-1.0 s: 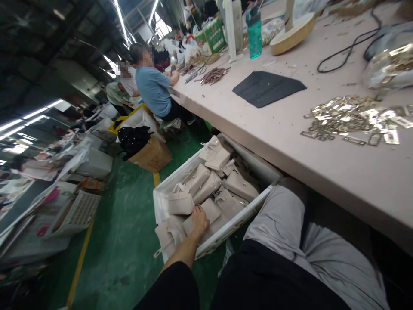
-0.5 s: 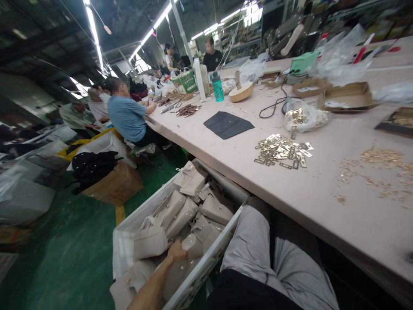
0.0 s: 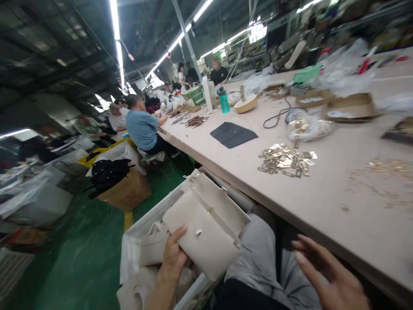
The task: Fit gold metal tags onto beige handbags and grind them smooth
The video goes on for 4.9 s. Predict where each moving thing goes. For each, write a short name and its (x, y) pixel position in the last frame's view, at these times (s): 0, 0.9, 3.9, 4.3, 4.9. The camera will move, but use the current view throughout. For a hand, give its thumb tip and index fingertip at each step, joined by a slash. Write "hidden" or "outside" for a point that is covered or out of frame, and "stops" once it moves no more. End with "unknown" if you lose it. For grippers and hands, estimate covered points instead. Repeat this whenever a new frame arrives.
beige handbag: (206, 226) outside hidden (309, 282) (303, 301)
gold metal tag: hidden hidden hidden outside (298, 262)
left hand: (187, 226)/(186, 220) (318, 255)/(306, 250) unknown
right hand: (298, 257)/(300, 238) (342, 296)/(326, 271) outside outside (309, 271)/(302, 267)

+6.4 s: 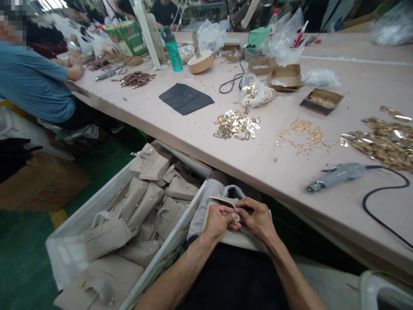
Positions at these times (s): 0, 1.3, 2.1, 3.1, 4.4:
beige handbag: (237, 231) (240, 234) (239, 239) (239, 239) (243, 242)
gold metal tag: (237, 215) (238, 210) (235, 209) (240, 206) (240, 206)
left hand: (241, 214)/(238, 214) (239, 208)/(242, 208) (235, 208)/(235, 216) (241, 209)/(244, 204) (245, 207)/(246, 216)
right hand: (239, 208)/(236, 209) (243, 206)/(239, 212) (237, 205)/(237, 214) (243, 200)/(241, 206) (239, 198)/(242, 209)

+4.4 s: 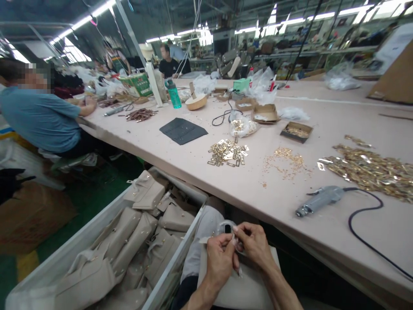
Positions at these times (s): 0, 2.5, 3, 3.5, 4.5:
beige handbag: (240, 280) hidden (235, 262) (237, 268) (231, 268)
gold slotted metal plate: hidden hidden (225, 190) (239, 231) (234, 230)

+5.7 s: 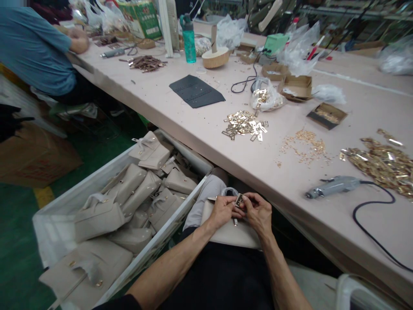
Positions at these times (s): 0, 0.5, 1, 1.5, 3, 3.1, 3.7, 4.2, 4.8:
beige handbag: (232, 227) (232, 228) (232, 228) (232, 229) (246, 228) (246, 226) (249, 223) (246, 218) (247, 216)
grey corded rotary tool: (334, 186) (334, 186) (334, 186) (334, 186) (334, 187) (341, 187) (352, 175) (332, 164) (329, 162)
right hand: (244, 196)/(243, 197) (243, 197)/(242, 197) (243, 197)/(241, 196) (244, 200)/(240, 195) (330, 179)/(347, 187) (342, 180)/(349, 185) (357, 161)/(357, 163) (336, 150)/(338, 157) (330, 148)/(334, 156)

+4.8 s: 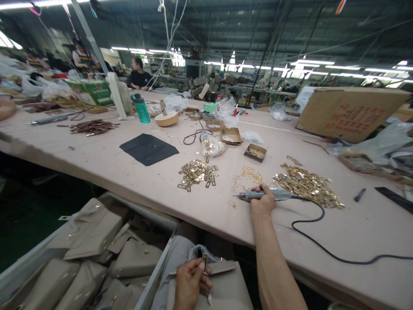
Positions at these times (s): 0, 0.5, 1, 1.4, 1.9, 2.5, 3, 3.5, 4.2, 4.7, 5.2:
beige handbag: (218, 288) (218, 288) (216, 302) outside outside outside outside outside outside stops
gold metal tag: (205, 261) (204, 261) (205, 265) (205, 271) (206, 272) (206, 273) (206, 273) (206, 277) (206, 279) (205, 284) (205, 284)
grey corded rotary tool: (266, 195) (265, 195) (268, 200) (264, 239) (239, 257) (234, 262) (232, 265) (233, 266) (234, 265) (236, 264) (236, 261)
left hand: (206, 261)/(208, 265) (205, 261)/(208, 266) (207, 261)/(209, 270) (208, 267)/(210, 277) (208, 271)/(212, 282) (208, 272)/(212, 284) (208, 272)/(212, 284) (206, 267)/(211, 286) stops
right hand: (262, 184)/(267, 189) (261, 184)/(267, 189) (267, 187)/(270, 192) (253, 223)/(259, 223) (224, 242)/(228, 243) (219, 245)/(222, 245) (215, 249)/(219, 250) (215, 249)/(219, 249) (216, 249)/(220, 249) stops

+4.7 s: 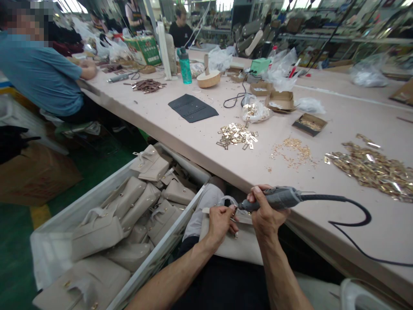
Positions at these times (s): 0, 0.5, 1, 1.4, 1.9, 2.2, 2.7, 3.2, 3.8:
grey corded rotary tool: (271, 200) (271, 198) (271, 198) (277, 200) (279, 201) (280, 202) (281, 203) (278, 201) (277, 203)
right hand: (256, 187)/(258, 190) (256, 187)/(258, 189) (257, 186)/(262, 189) (263, 187)/(267, 189) (268, 187)/(272, 191) (269, 188)/(273, 192) (269, 188)/(272, 193) (265, 189)/(269, 192) (262, 189)/(264, 192)

